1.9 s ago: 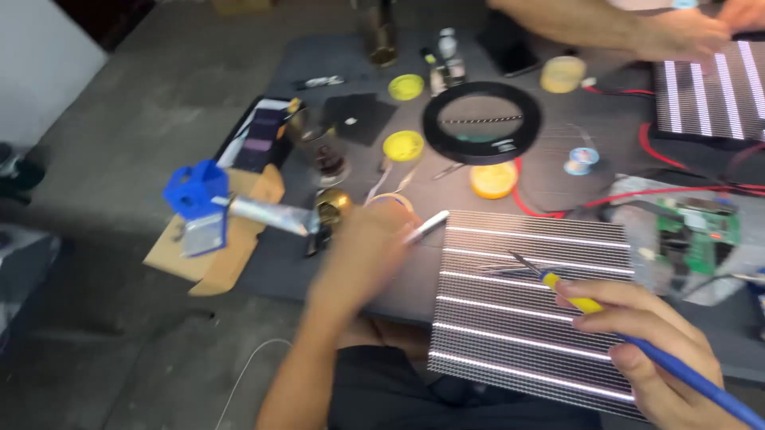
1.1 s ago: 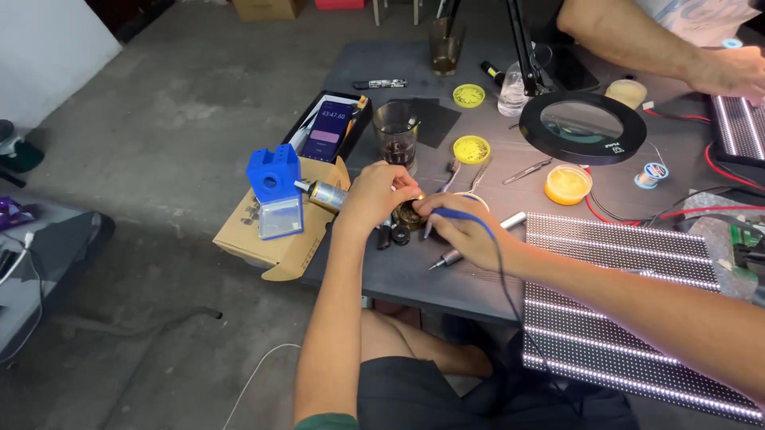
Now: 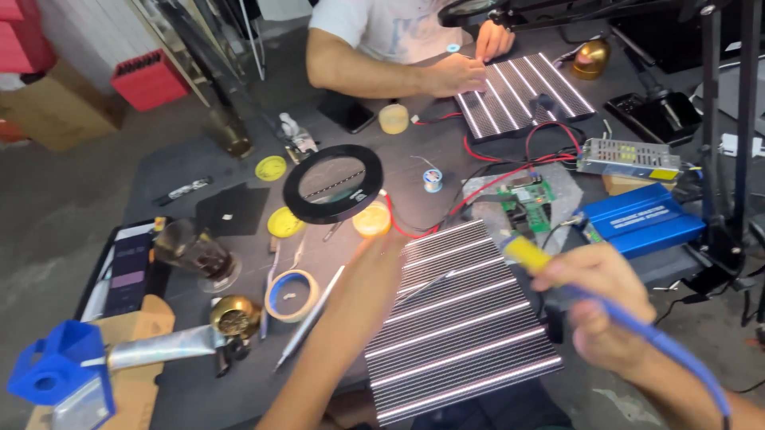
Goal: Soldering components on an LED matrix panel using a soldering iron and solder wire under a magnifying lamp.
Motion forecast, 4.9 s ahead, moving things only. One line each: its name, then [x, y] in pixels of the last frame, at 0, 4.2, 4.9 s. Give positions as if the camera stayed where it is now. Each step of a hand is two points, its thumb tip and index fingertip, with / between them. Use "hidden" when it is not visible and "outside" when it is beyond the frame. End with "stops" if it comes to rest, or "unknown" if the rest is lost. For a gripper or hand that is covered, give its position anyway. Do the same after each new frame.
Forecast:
blue and yellow soldering iron: [562, 281] [451, 237] [439, 233]
left hand: [395, 267]/[407, 258] [350, 250]/[347, 241] [359, 232]/[364, 227]
right hand: [586, 313]/[549, 273] [444, 239]/[440, 246] [433, 236]/[427, 236]

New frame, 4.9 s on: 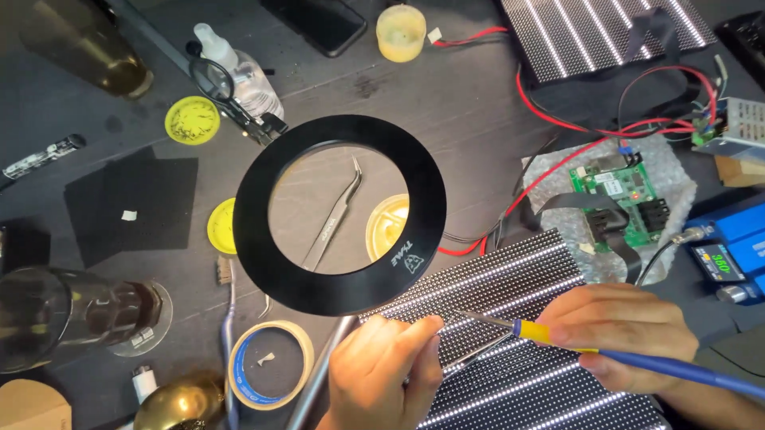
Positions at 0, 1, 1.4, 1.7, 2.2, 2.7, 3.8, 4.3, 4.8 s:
blue and yellow soldering iron: [592, 346] [584, 340] [581, 340] [583, 340] [585, 333] stops
right hand: [586, 358]/[555, 337] [584, 352]/[546, 331] [581, 353]/[548, 333] [581, 353]/[548, 333] [589, 349]/[549, 322] stops

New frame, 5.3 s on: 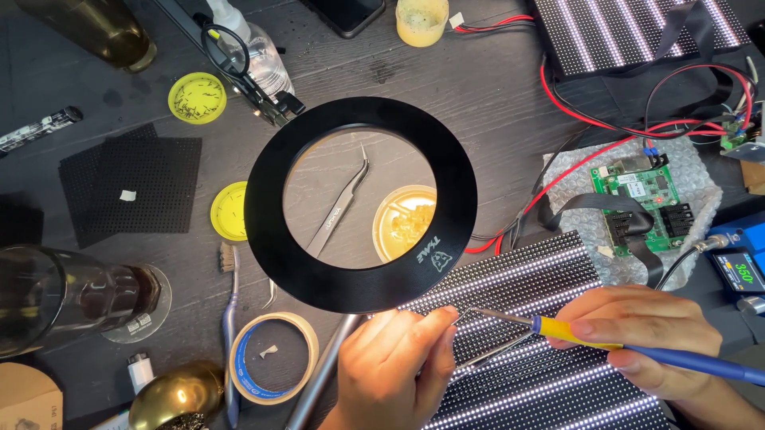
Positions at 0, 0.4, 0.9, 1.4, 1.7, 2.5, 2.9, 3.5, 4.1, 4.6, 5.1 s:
blue and yellow soldering iron: [611, 342] [611, 342] [611, 342] [611, 342] [609, 342] [617, 384] [679, 411] outside [471, 369] [475, 352] [470, 353]
straight metal tweezers: [496, 350] [496, 350] [496, 350] [496, 350] [496, 350] [496, 350] [512, 353] [313, 334] [347, 313] [338, 334] [346, 340]
left hand: [445, 332]/[453, 315] [445, 332]/[452, 315] [445, 330]/[449, 317] [441, 337]/[448, 323] [401, 311]/[395, 335] [262, 408]/[259, 403] [488, 429]/[494, 422] [349, 389]/[341, 387] [351, 311]/[323, 339] [352, 307]/[316, 347] [378, 304]/[347, 314]
right hand: [615, 360]/[574, 329] [617, 359]/[574, 331] [616, 361]/[572, 329] [616, 358]/[574, 330] [615, 358]/[575, 331] [645, 411]/[592, 362] outside/[647, 417] outside [483, 408]/[450, 381] [491, 384]/[467, 371] [486, 383]/[459, 371]

